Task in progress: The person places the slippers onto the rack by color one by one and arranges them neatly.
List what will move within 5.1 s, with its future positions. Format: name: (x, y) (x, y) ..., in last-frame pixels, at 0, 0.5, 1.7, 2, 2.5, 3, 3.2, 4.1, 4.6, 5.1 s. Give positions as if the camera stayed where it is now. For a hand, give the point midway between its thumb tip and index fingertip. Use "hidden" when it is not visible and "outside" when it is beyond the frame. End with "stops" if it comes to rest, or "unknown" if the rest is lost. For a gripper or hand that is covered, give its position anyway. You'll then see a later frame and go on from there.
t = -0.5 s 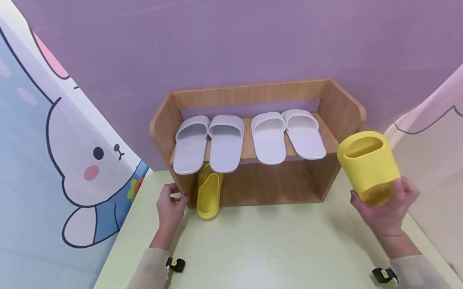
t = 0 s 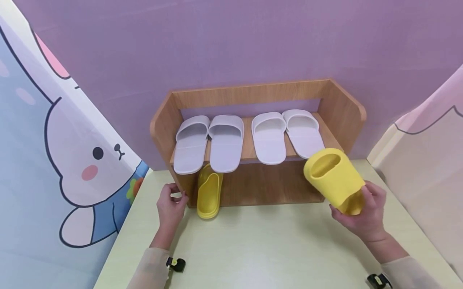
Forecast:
yellow slipper: (336, 181) (309, 189) (257, 195) (252, 189) (244, 183) (238, 181) (237, 181) (234, 180) (233, 187) hidden
right hand: (347, 197) (323, 204) (269, 205) (263, 199) (252, 191) (243, 188) (242, 188) (238, 185) (233, 186) unknown

